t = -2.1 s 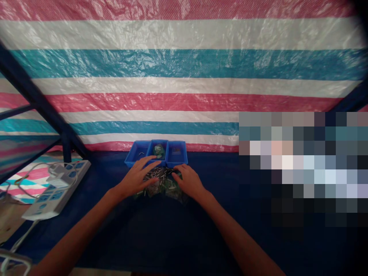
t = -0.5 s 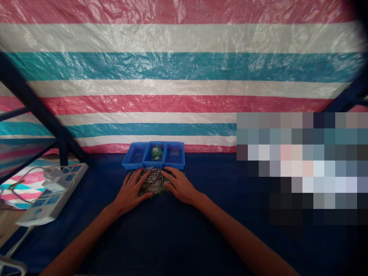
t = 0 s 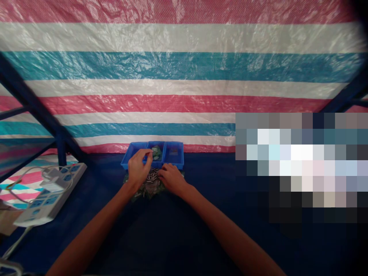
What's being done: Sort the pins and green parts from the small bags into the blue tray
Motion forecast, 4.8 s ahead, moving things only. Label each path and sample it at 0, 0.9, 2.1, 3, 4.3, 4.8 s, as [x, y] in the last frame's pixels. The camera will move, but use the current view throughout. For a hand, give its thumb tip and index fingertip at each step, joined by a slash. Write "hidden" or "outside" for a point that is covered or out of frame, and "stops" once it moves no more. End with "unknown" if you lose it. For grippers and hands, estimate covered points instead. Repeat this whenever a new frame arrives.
left hand: [151, 154]/[153, 153] [147, 155]/[149, 154] [158, 173]/[161, 171] [135, 159]/[136, 159] [155, 165]/[157, 163] [153, 170]/[156, 169]
right hand: [161, 178]/[161, 177] [163, 173]/[163, 173] [171, 173]/[169, 175] [177, 169]/[178, 158] [166, 168]/[162, 162] [164, 170]/[162, 170]

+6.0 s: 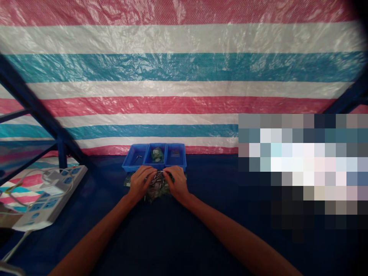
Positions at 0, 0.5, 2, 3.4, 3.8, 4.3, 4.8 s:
left hand: [154, 174]/[157, 172] [155, 174]/[157, 173] [153, 171]/[155, 175] [149, 166]/[154, 166] [154, 169]/[153, 162] [156, 172]/[157, 165] [156, 172]/[157, 165]
right hand: [165, 173]/[162, 173] [166, 173]/[163, 173] [171, 173]/[166, 173] [173, 173]/[167, 171] [170, 174]/[165, 173] [164, 178]/[160, 177] [163, 179]/[160, 177]

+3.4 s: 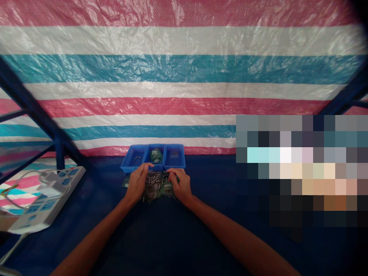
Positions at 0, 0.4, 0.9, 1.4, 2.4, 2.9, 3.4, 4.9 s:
left hand: [148, 167]/[153, 167] [153, 170]/[152, 163] [155, 173]/[156, 166] [155, 173]/[156, 167] [148, 168]/[148, 174] [154, 173]/[156, 169] [157, 174]/[158, 173] [158, 178]/[159, 176]
right hand: [172, 174]/[166, 172] [169, 175]/[164, 174] [163, 179]/[159, 178] [162, 180]/[159, 178] [168, 174]/[166, 176] stops

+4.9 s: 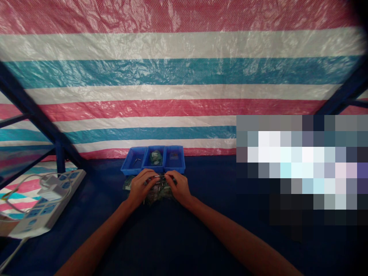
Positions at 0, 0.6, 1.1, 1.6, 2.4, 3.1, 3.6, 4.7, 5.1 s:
left hand: [158, 179]/[159, 177] [154, 179]/[156, 177] [150, 176]/[149, 181] [150, 172]/[150, 166] [152, 174]/[155, 170] [153, 174]/[156, 169] [142, 168]/[143, 163] [158, 183]/[159, 181] [157, 180]/[158, 177]

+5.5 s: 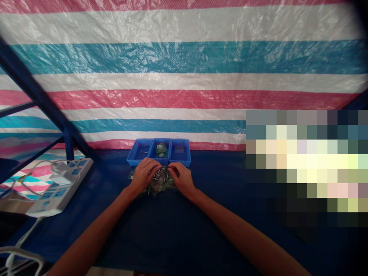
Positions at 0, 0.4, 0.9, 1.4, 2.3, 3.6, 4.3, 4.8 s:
left hand: [159, 168]/[161, 167] [160, 169]/[162, 168] [156, 166]/[158, 165] [156, 165]/[153, 174] [160, 169]/[162, 168] [160, 171]/[163, 169] [154, 168]/[157, 166] [155, 166]/[158, 163]

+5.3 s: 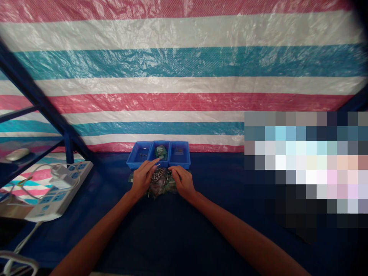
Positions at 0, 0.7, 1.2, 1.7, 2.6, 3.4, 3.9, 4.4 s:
left hand: [155, 168]/[159, 160] [159, 169]/[159, 161] [160, 170]/[159, 161] [160, 171]/[160, 169] [160, 171]/[161, 172] [160, 171]/[160, 175] [162, 173]/[161, 170] [161, 172]/[160, 171]
right hand: [174, 171]/[168, 171] [170, 174]/[166, 172] [168, 176]/[165, 174] [172, 172]/[168, 172] stops

